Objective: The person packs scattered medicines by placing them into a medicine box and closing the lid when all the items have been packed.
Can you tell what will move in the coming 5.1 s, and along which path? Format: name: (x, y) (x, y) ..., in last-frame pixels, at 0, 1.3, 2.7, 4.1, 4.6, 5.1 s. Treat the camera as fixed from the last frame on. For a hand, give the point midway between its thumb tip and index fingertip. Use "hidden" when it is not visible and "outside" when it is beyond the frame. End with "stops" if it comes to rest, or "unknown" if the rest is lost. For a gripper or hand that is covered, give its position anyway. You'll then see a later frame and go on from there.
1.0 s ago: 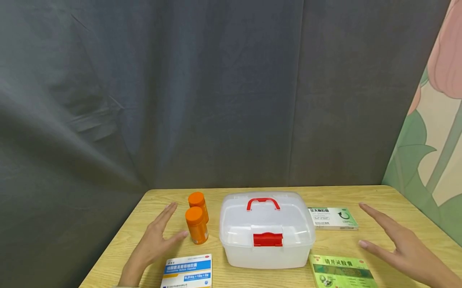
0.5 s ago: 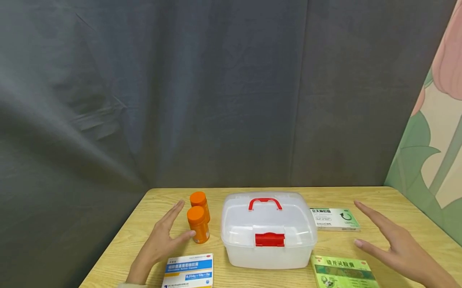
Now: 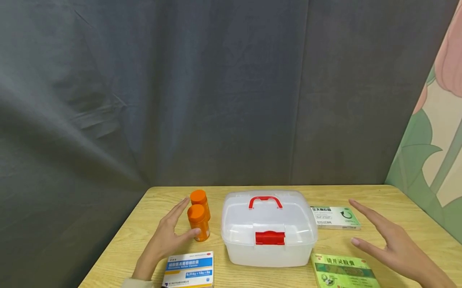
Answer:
left hand: (199, 213) (211, 217) (221, 220) (230, 224) stops
right hand: (356, 220) (344, 224) (329, 227) (321, 229) stops

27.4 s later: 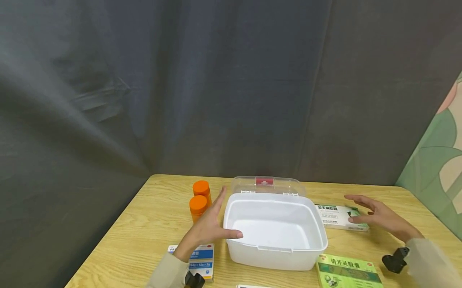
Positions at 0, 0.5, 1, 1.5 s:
right hand: (353, 206) (360, 216) (361, 221) (361, 221)

